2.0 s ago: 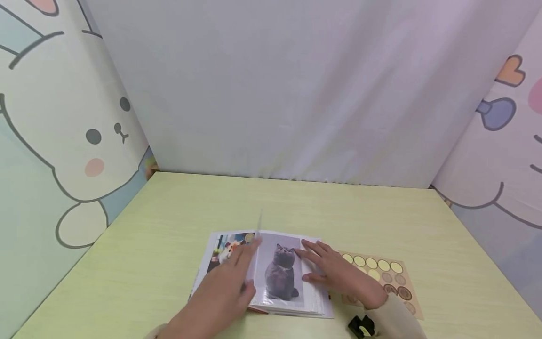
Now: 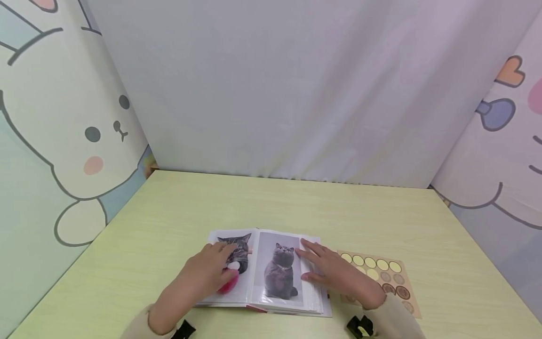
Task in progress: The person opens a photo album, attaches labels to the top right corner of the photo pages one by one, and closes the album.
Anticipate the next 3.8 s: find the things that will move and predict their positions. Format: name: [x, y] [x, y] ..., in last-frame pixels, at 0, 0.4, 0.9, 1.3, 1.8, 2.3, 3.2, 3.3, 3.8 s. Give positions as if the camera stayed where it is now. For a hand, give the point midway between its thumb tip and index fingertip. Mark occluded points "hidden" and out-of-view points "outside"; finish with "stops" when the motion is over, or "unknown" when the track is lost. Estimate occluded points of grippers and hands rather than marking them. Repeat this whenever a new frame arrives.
left hand: [234, 264] [261, 281] [279, 304] stops
right hand: [301, 267] [301, 267] [301, 266] [301, 266] [301, 266] [331, 256] [385, 275] stops

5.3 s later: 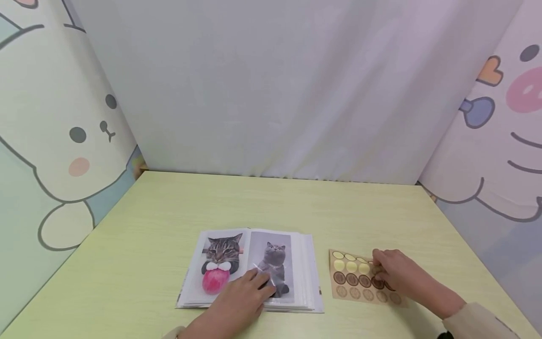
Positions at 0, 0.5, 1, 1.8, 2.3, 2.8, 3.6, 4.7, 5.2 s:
round tan sticker: hidden hidden hidden hidden hidden hidden hidden [256, 231] [243, 230]
right hand: [380, 277] [380, 276] [380, 276] [379, 277] [381, 283] [385, 286] [386, 286] [261, 233] [247, 232]

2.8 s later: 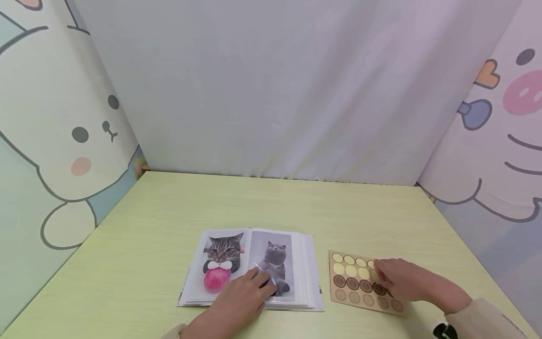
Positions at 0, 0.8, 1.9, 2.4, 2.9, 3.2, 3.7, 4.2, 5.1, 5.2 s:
round tan sticker: hidden hidden [257, 230] [244, 229] [242, 232] stops
right hand: [385, 285] [386, 285] [262, 232] [248, 231] [245, 234] [245, 235] [245, 237] [245, 239] [240, 236] [242, 232]

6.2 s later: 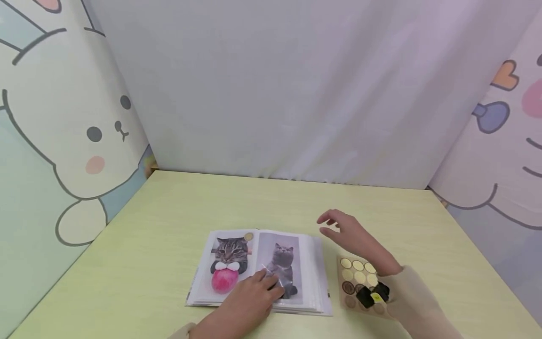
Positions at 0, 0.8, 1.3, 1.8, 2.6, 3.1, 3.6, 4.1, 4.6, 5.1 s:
right hand: [322, 229] [396, 279] [396, 280] [395, 274] [396, 283] [399, 283] stops

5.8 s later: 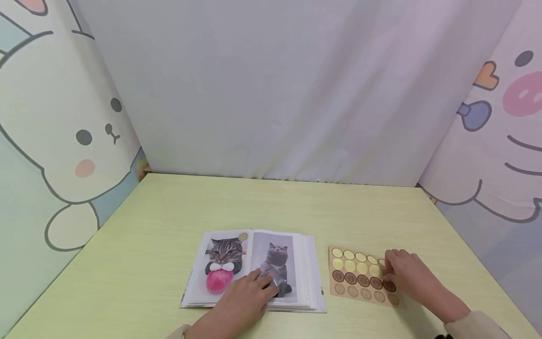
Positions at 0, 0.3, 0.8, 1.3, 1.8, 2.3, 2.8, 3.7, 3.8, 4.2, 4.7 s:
round tan sticker: hidden hidden hidden hidden hidden [327, 240] [291, 235] [287, 239] stops
right hand: [390, 280] [390, 280] [391, 279] [398, 285] [395, 283] [331, 241] [297, 236] [294, 241] stops

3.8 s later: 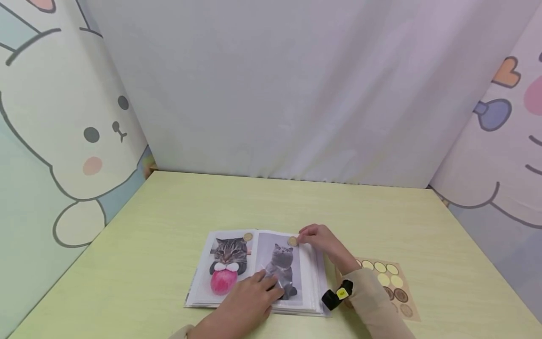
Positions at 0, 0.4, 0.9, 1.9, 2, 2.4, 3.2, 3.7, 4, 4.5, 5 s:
left hand: [278, 305] [278, 306] [279, 306] [279, 306] [279, 306] [279, 306] [280, 306] [279, 306] [276, 304] [244, 280] [235, 279]
right hand: [300, 243] [300, 244] [300, 244] [299, 244] [298, 243] [301, 240] [304, 272] [303, 287] stops

